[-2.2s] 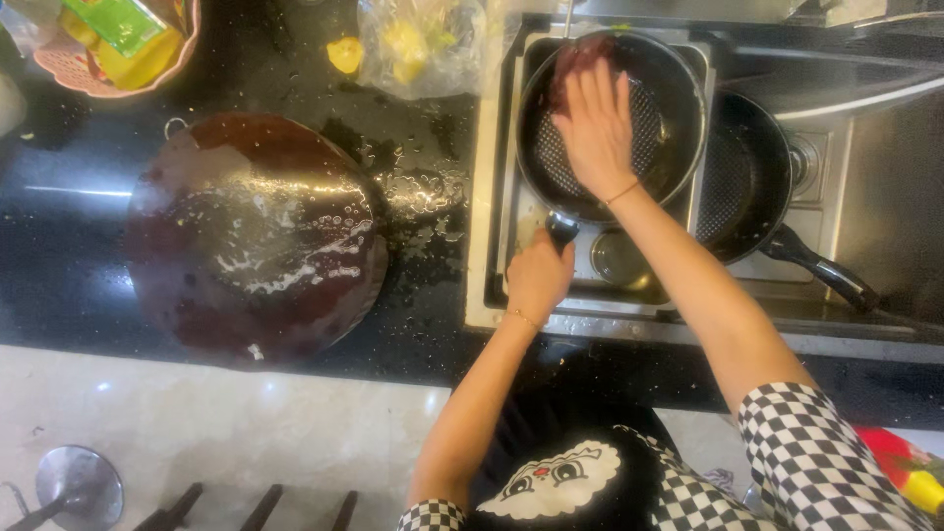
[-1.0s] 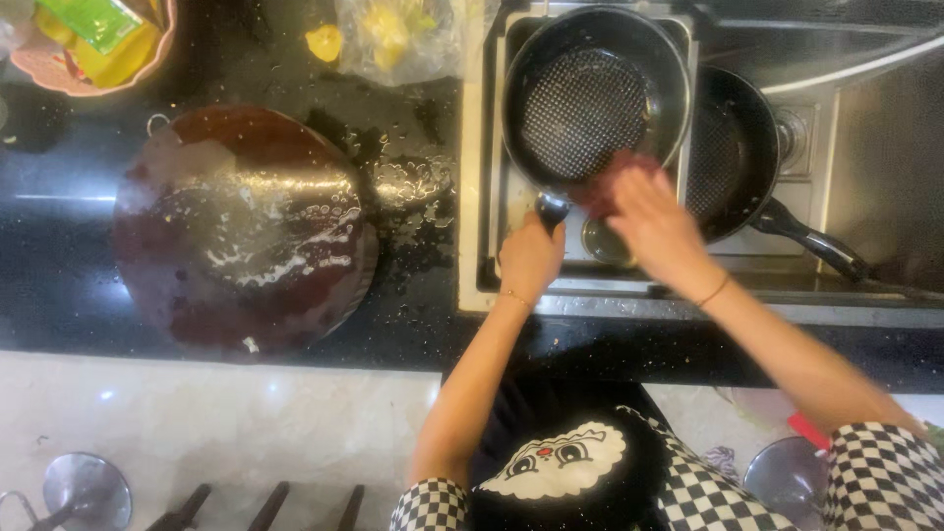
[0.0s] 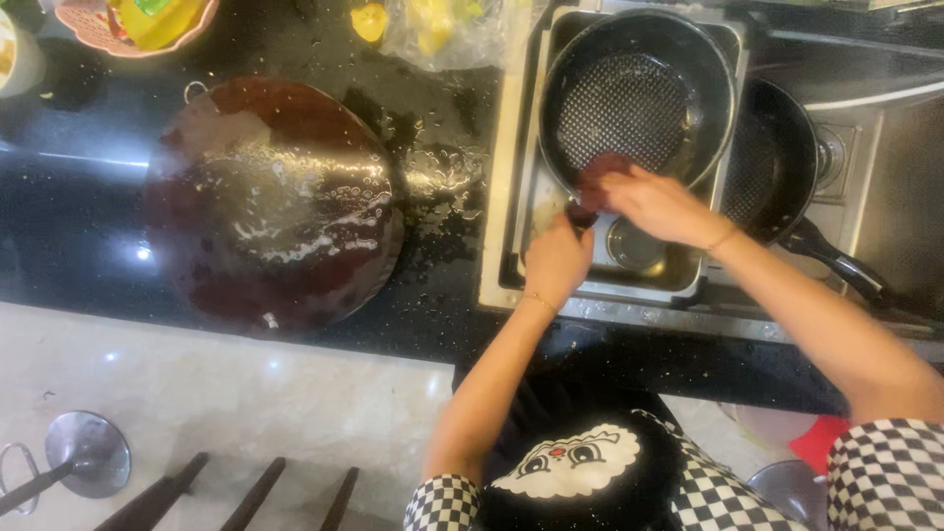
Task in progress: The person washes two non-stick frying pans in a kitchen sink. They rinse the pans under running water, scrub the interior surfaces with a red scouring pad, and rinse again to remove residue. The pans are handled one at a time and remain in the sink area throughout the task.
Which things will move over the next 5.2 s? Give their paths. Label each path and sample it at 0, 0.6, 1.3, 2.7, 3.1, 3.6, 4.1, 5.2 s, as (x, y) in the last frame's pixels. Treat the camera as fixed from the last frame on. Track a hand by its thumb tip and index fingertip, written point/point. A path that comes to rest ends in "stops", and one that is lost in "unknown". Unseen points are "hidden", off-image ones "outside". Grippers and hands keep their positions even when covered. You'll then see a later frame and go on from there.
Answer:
red scouring pad: (603, 180) (662, 90) (604, 58) (589, 173) (674, 69) (595, 161) (614, 64) (665, 149)
right hand: (609, 198)/(598, 183) (641, 139)/(654, 100) (593, 120)/(612, 73) (593, 195)/(591, 200) (640, 122)/(656, 74) (594, 192)/(582, 171) (585, 105)/(590, 69) (648, 184)/(639, 166)

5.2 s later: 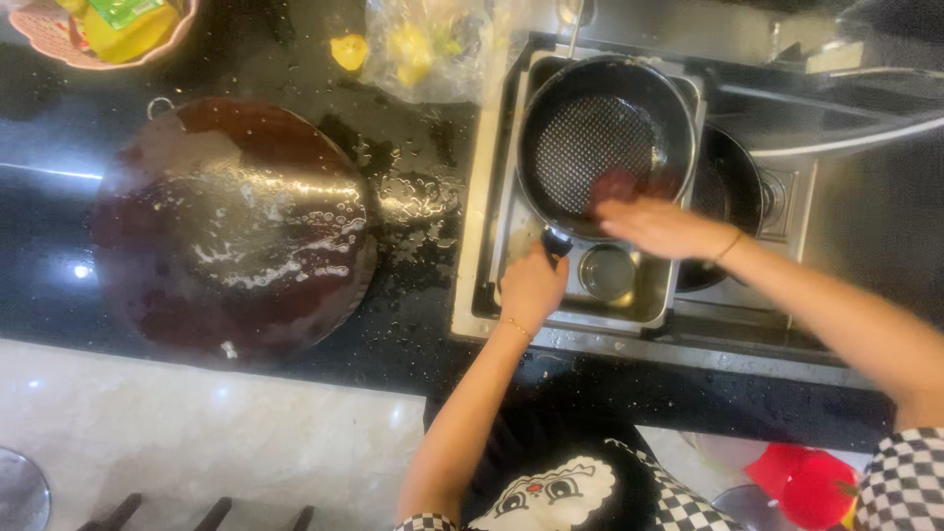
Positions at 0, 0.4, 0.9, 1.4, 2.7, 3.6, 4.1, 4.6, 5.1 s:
red scouring pad: (625, 189) (565, 103) (578, 204) (535, 194) (588, 225) (517, 153) (557, 175) (570, 115) (646, 171)
left hand: (565, 258)/(539, 254) (564, 258)/(538, 254) (566, 256)/(540, 253) (559, 257)/(546, 263) (559, 272)/(538, 257) (562, 278)/(537, 257) (562, 279)/(540, 267) (554, 281)/(536, 267) (553, 279)/(536, 267)
right hand: (608, 222)/(600, 203) (548, 158)/(551, 115) (575, 231)/(578, 200) (530, 241)/(525, 197) (597, 243)/(593, 231) (522, 147)/(533, 145) (581, 165)/(592, 163) (593, 69)/(595, 72) (673, 185)/(674, 188)

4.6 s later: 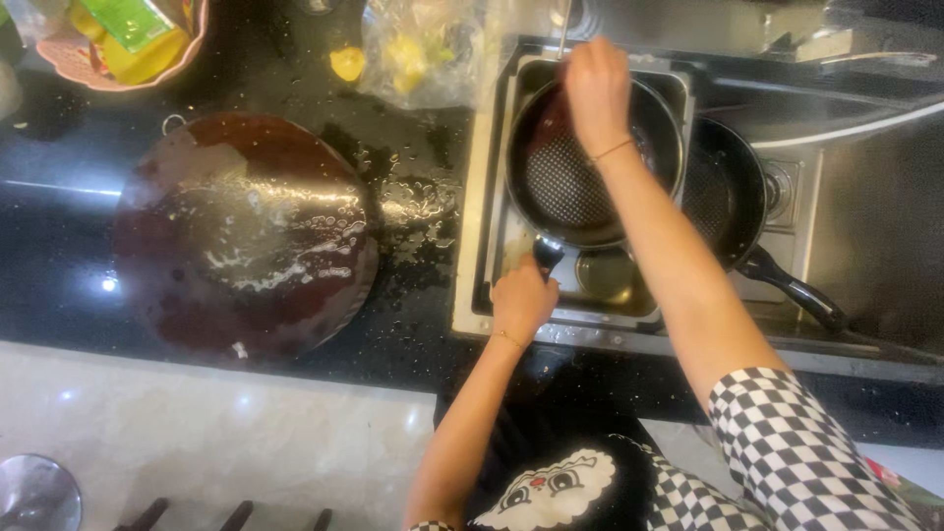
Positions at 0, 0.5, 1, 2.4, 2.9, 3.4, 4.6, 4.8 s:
small black frying pan: (594, 158) (597, 158) (591, 158) (596, 155) (592, 157) (613, 181) (675, 172) (676, 177)
red scouring pad: (556, 115) (633, 169) (519, 178) (627, 236) (639, 328) (637, 354) stops
left hand: (550, 281)/(531, 267) (548, 279)/(531, 268) (544, 279)/(526, 264) (550, 275)/(530, 262) (551, 275)/(536, 270) (600, 288)/(591, 295) (651, 241)/(652, 256) (647, 240)/(650, 255)
right hand: (576, 68)/(579, 71) (664, 179)/(666, 182) (531, 163)/(529, 160) (650, 200)/(652, 201) (627, 298)/(624, 281) (898, 132)/(936, 85) (702, 90)/(679, 96) (693, 92)/(671, 103)

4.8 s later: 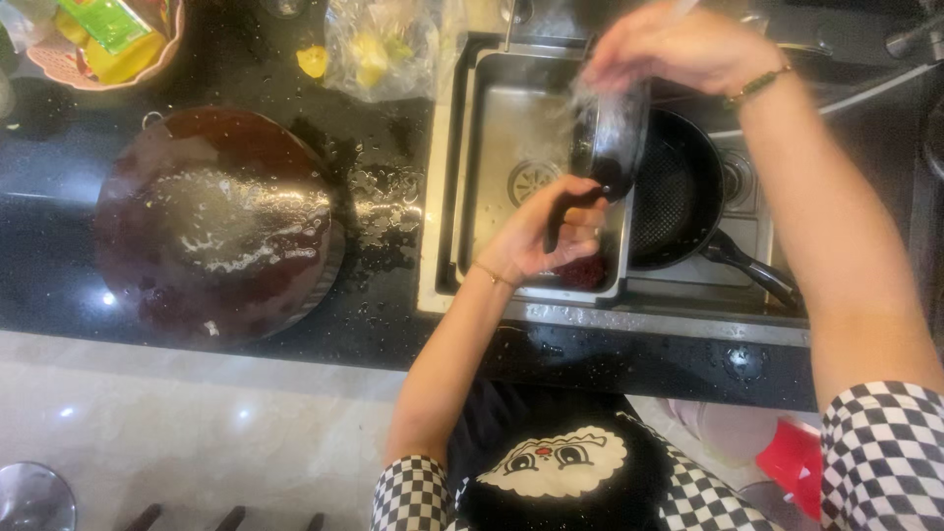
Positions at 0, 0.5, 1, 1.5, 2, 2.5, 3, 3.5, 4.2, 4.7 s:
small black frying pan: (611, 125) (572, 154) (559, 152) (603, 100) (587, 163) (520, 120) (589, 83) (698, 88) (677, 125) (571, 123)
left hand: (589, 183)/(594, 199) (589, 262)/(584, 277) (542, 292)/(522, 269) (516, 241)/(509, 221) (471, 251)/(463, 255) (405, 221)/(407, 214) (460, 201)/(444, 182) (524, 163)/(522, 133) (531, 195)/(532, 179) (441, 189)/(448, 187)
right hand: (620, 49)/(602, 61) (609, 76)/(594, 86) (615, 93)/(613, 82) (709, 52)/(706, 34) (670, 128)/(670, 117) (590, 138)/(599, 127) (700, 89)/(716, 78) (802, 109)/(832, 99) (789, 117)/(803, 112) (615, 119)/(610, 116)

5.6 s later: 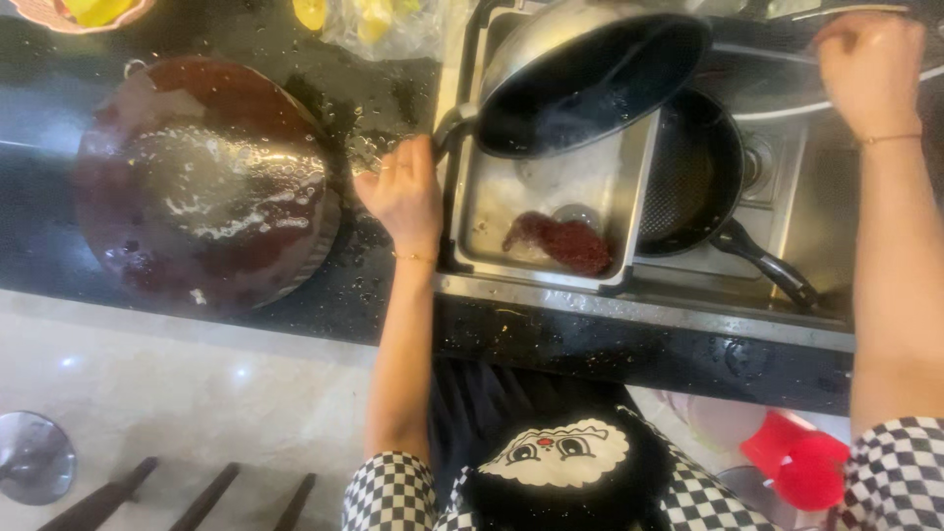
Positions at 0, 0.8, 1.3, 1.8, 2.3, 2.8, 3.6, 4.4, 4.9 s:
small black frying pan: (590, 77) (569, 81) (559, 112) (554, 118) (541, 124) (534, 124) (526, 109) stops
large black frying pan: (683, 174) (683, 174) (683, 174) (683, 174) (683, 174) (683, 174) (672, 171) (745, 166) (763, 192)
red scouring pad: (563, 242) (563, 242) (563, 242) (563, 242) (534, 245) (721, 200) (850, 170) stops
left hand: (419, 145)/(420, 141) (429, 185)/(429, 183) (446, 207)/(440, 191) (440, 209)/(443, 195) (446, 220)/(433, 196) (456, 210)/(434, 196) (467, 201)/(442, 182) (492, 233)/(469, 221) (503, 239)/(483, 223)
right hand: (842, 56)/(820, 53) (655, 99)/(654, 96) (632, 106)/(648, 96) (572, 218)/(573, 197) (553, 263)/(537, 245) (737, 222)/(739, 189) (711, 270)/(711, 254) (819, 288)/(836, 264) (811, 364)/(827, 374)

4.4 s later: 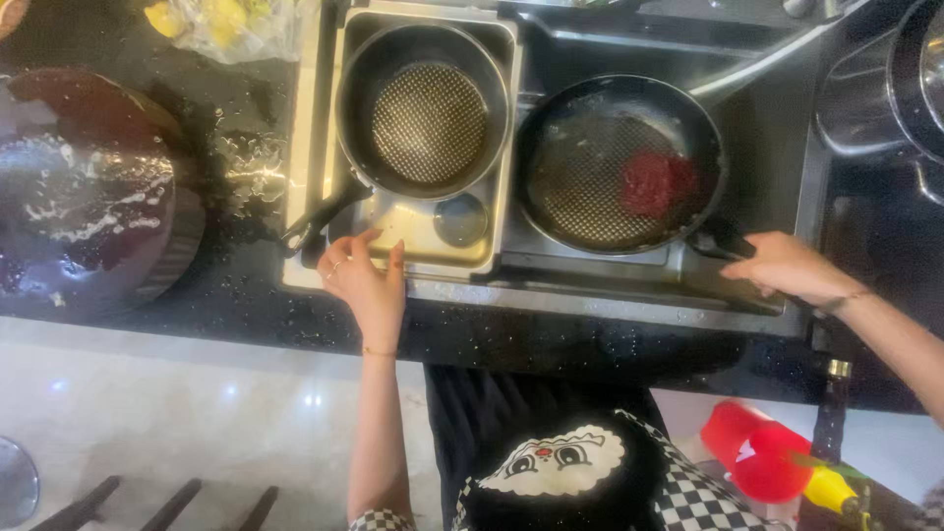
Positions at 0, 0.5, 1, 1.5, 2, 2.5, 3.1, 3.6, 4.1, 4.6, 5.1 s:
large black frying pan: (621, 165) (635, 187) (603, 180) (561, 146) (467, 107) (430, 106) (431, 94) (451, 79) (470, 75) (466, 88) (447, 89)
red scouring pad: (658, 184) (658, 184) (658, 184) (658, 184) (658, 184) (658, 184) (443, 96) (308, 118) (414, 57) (374, 51) (391, 182)
left hand: (400, 246)/(374, 236) (411, 251)/(389, 237) (410, 255)/(389, 241) (452, 273)/(434, 258) (528, 256)/(540, 249) (522, 238)/(530, 259) (477, 236)/(493, 249) (475, 235)/(482, 259) (469, 234)/(481, 259) (475, 243)/(477, 264) (451, 238)/(457, 262)
right hand: (724, 272)/(740, 247) (720, 346)/(735, 353) (696, 347)/(710, 357) (656, 318)/(667, 324) (565, 267)/(569, 261) (509, 268)/(513, 258) (506, 116)/(491, 94) (432, 131)/(389, 133) (510, 90)/(484, 80) (450, 80)/(445, 76) (482, 193)/(451, 195)

